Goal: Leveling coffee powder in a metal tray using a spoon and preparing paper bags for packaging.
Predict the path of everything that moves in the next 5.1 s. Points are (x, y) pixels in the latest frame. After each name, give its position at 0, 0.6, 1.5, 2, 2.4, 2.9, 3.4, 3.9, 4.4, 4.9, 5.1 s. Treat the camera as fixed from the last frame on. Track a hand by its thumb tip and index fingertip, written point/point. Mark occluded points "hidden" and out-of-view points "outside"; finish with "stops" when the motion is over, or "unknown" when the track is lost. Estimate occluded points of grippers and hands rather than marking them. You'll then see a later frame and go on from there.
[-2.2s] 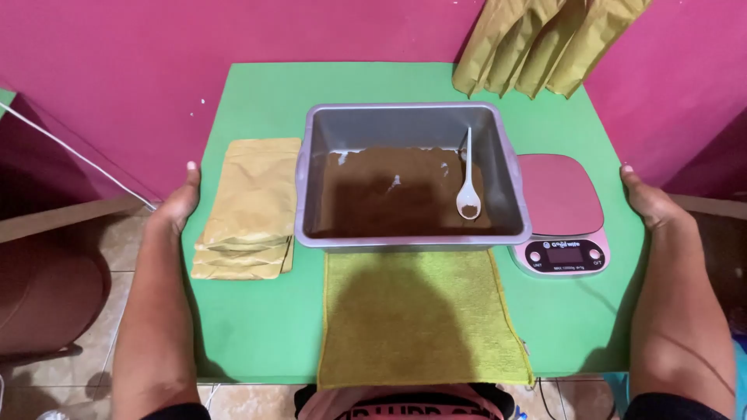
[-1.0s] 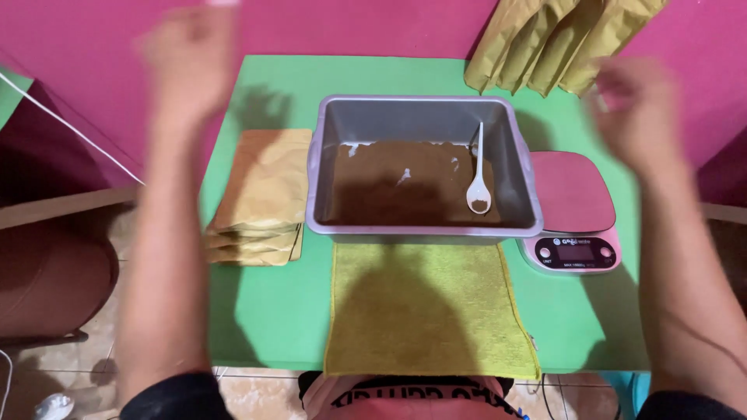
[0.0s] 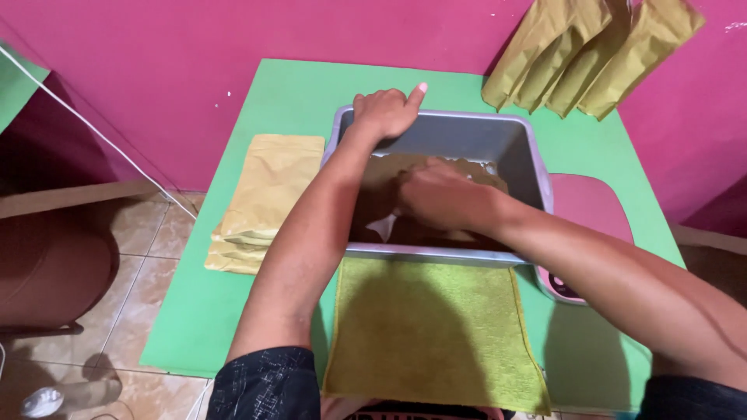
white plastic spoon: (390, 219) (422, 189) (491, 203) (502, 222) (530, 248) stops
yellow-brown paper pouch: (517, 52) (517, 52) (517, 52) (517, 52) (517, 52) (525, 38) (473, 156) (461, 316) (467, 325) (461, 336) (462, 329)
left hand: (425, 84)/(405, 110) (421, 91)/(404, 114) (424, 97)/(401, 113) (426, 97)/(402, 123) (422, 97)/(398, 117) (429, 91)/(415, 80) (520, 10)/(471, 10) (485, 322)/(460, 307) (492, 309)/(472, 323) (488, 303)/(462, 301) (474, 292)/(453, 270)
right hand: (404, 203)/(411, 213) (428, 158)/(432, 174) (493, 176)/(496, 185) (527, 204)/(528, 219) (548, 48)/(566, 62) (549, 4)/(568, 23) (560, 85)/(557, 68) (475, 284)/(469, 212) (482, 295)/(474, 281) (492, 298)/(508, 313) (497, 303)/(533, 315)

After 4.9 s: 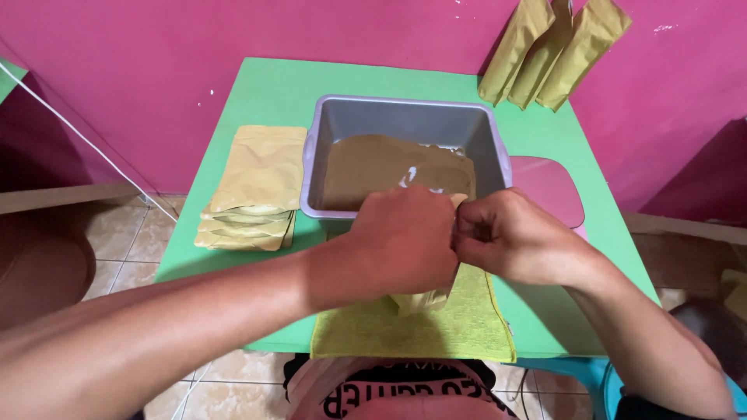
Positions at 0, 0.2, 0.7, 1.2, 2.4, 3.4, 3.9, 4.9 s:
yellow-brown paper pouch: (430, 274) (431, 270) (443, 248) (452, 245) (427, 199) (412, 114) (414, 113) (453, 100)
left hand: (451, 243)/(430, 248) (441, 241)/(422, 225) (441, 231)/(443, 214) (439, 333)/(441, 198) (368, 272)/(356, 209) (380, 109)/(419, 106) (382, 108)/(423, 99) (442, 115)/(422, 27)
right hand: (457, 248)/(471, 260) (461, 251)/(491, 258) (474, 264)/(475, 217) (486, 221)/(485, 225) (482, 187)/(483, 199) (479, 89)/(426, 52) (478, 99)/(428, 89) (470, 129)/(472, 130)

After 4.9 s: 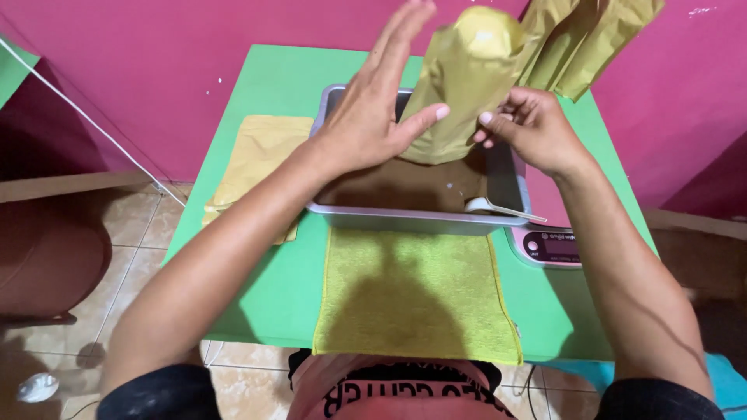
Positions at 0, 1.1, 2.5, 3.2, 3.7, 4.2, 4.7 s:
yellow-brown paper pouch: (463, 87) (477, 105) (466, 150) (234, 128) (261, 139) stops
left hand: (449, 105)/(428, 9) (455, 124)/(459, 131) (435, 153)/(442, 144) (186, 179)/(208, 147) (229, 214)/(233, 174) (236, 191)/(232, 158) (349, 114)/(343, 91)
right hand: (480, 120)/(482, 121) (485, 159)/(496, 120) (484, 160)/(486, 159) (278, 147)/(273, 133) outside (557, 20)/outside (486, 117)/(484, 113)

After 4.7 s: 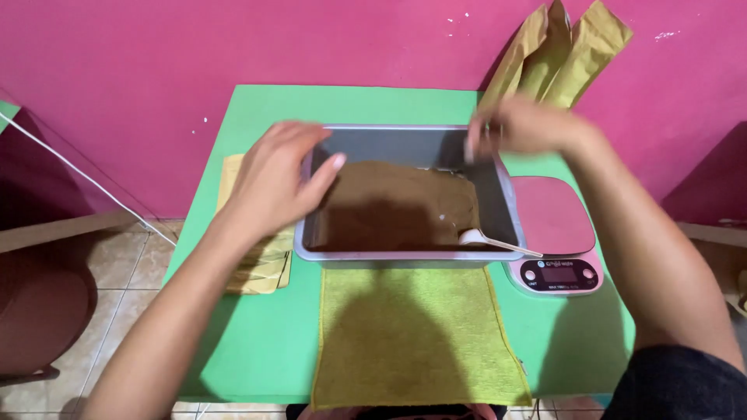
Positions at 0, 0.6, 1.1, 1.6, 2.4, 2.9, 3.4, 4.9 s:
white plastic spoon: (495, 243) (479, 224) (439, 209) (408, 196) (403, 192) (433, 188) (456, 189) (357, 159)
left hand: (338, 159)/(330, 136) (364, 124)/(342, 131) (364, 123)/(343, 131) (365, 121)/(344, 131) (361, 120)/(343, 128) (362, 121)/(344, 129) (363, 120)/(344, 127) (347, 99)/(339, 116)
right hand: (474, 149)/(471, 144) (504, 230)/(502, 231) (453, 199)/(453, 200) (417, 200)/(414, 200) (430, 182)/(418, 170) (454, 182)/(447, 171) (469, 186)/(470, 180) (384, 152)/(383, 162)

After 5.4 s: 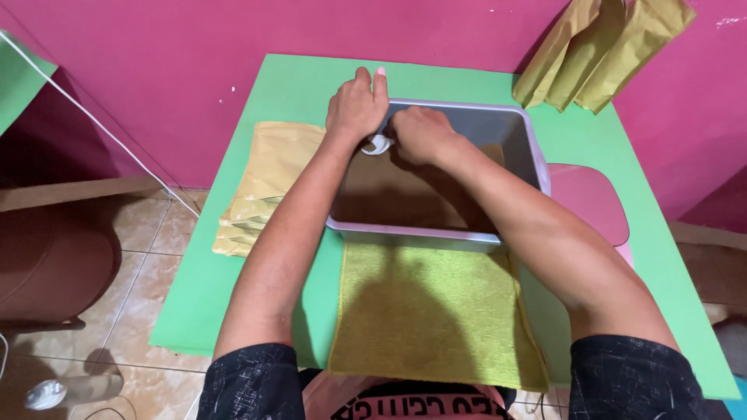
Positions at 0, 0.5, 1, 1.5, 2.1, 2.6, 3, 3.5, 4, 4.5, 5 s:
white plastic spoon: (381, 144) (373, 164) (372, 202) (369, 185) (372, 143) (426, 147) (487, 150) (477, 181) (463, 224) (390, 202) (369, 161)
left hand: (379, 71)/(369, 90) (381, 71)/(369, 90) (381, 71)/(369, 89) (381, 71)/(369, 90) (378, 70)/(369, 90) (380, 73)/(370, 89) (380, 73)/(370, 91) (381, 75)/(371, 92) (380, 75)/(371, 92) (373, 71)/(369, 92) (346, 60)/(353, 76)
right hand: (405, 147)/(402, 152) (398, 160)/(394, 172) (389, 192)/(380, 204) (400, 171)/(392, 182) (394, 135)/(393, 141) (445, 133)/(443, 140) (504, 136)/(494, 132) (502, 203)/(505, 198) (471, 213)/(471, 217) (394, 214)/(391, 186) (387, 145)/(378, 152)

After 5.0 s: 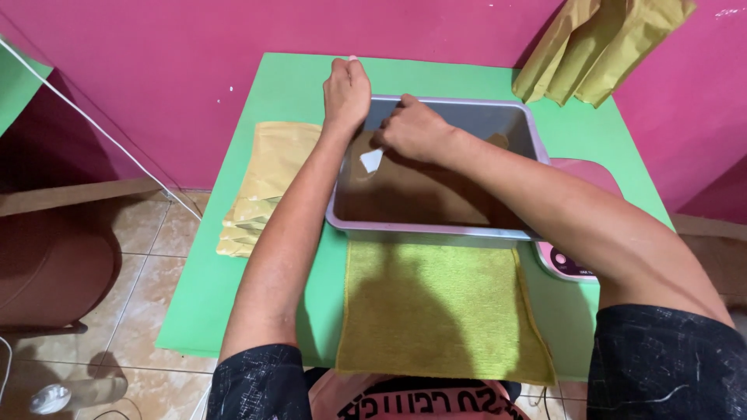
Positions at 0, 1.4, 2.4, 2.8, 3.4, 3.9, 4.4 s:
white plastic spoon: (373, 159) (441, 205) (424, 183) (417, 175) (464, 170) (433, 151) (463, 176)
right hand: (391, 143)/(382, 150) (439, 192)/(425, 190) (483, 170)/(484, 174) (416, 145)/(418, 152) (490, 165)/(488, 170) (460, 131)/(457, 140) (493, 170)/(493, 174)

